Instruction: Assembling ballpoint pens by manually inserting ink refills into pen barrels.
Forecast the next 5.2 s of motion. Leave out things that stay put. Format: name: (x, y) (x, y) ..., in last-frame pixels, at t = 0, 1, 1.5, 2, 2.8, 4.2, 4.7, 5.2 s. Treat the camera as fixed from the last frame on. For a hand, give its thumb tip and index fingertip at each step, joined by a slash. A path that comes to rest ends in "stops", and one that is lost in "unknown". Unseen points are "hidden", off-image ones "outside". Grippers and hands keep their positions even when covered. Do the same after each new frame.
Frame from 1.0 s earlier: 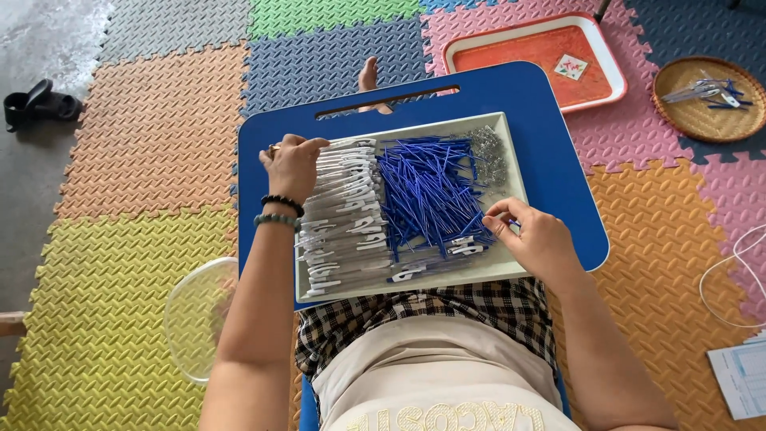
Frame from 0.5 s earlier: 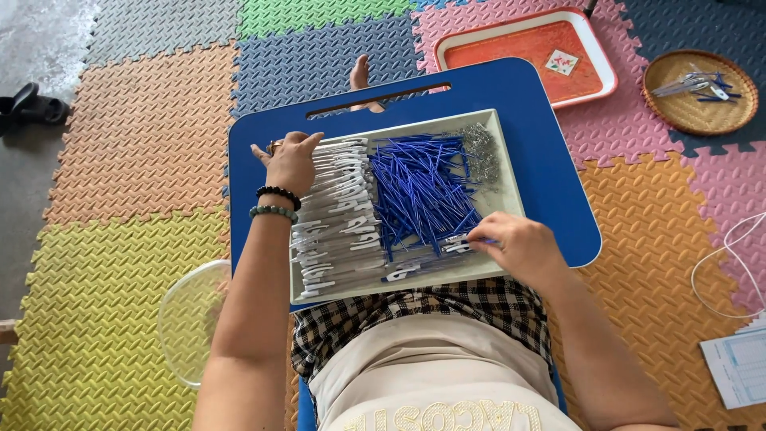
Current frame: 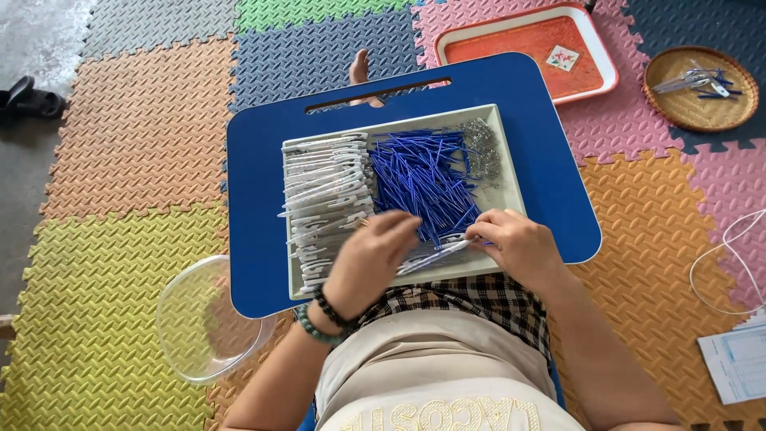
clear pen barrel with white clip: (433, 255) (389, 235) (400, 233) (401, 228) (399, 246) (374, 253) (353, 226) (331, 147)
blue ink refill: (482, 243) (448, 227) (459, 249) (445, 268) (504, 173) (443, 186) (443, 207) (504, 163)
left hand: (413, 238)/(421, 219) (405, 247)/(405, 234) (399, 253)/(409, 222) (402, 248)/(406, 216) (392, 267)/(406, 248) (372, 231)/(381, 212) (357, 218)/(372, 215) (318, 149)/(322, 145)
right hand: (471, 245)/(471, 237) (415, 244)/(418, 240) (404, 247)/(415, 243) (403, 244)/(410, 249) (459, 157)/(450, 159) (400, 182)/(389, 191) (400, 221)/(393, 215) (472, 156)/(476, 168)

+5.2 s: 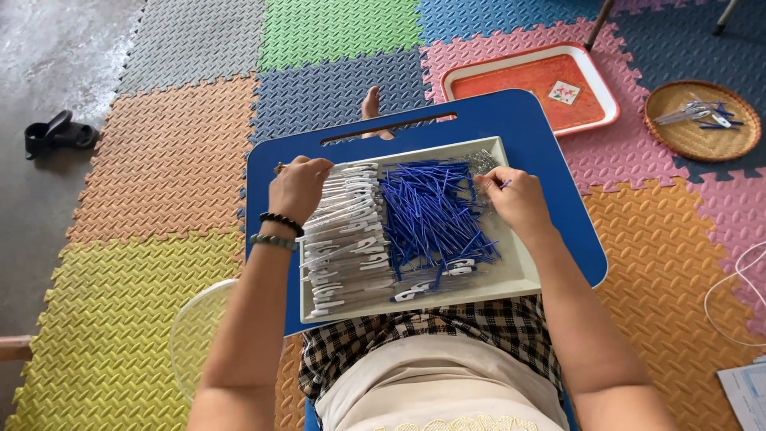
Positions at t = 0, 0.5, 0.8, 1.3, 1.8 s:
blue ink refill: (505, 184) (497, 263) (481, 292) (513, 269) (451, 261)
clear pen barrel with white clip: (445, 267) (445, 267) (446, 261) (463, 255) (389, 257)
left hand: (326, 170)/(330, 167) (330, 172)/(335, 164) (361, 196)/(370, 182) (392, 263)/(395, 242) (386, 252)/(383, 231)
right hand: (474, 178)/(479, 189) (480, 234)/(488, 230) (462, 274)/(471, 264) (494, 248)/(496, 239) (435, 270)/(439, 268)

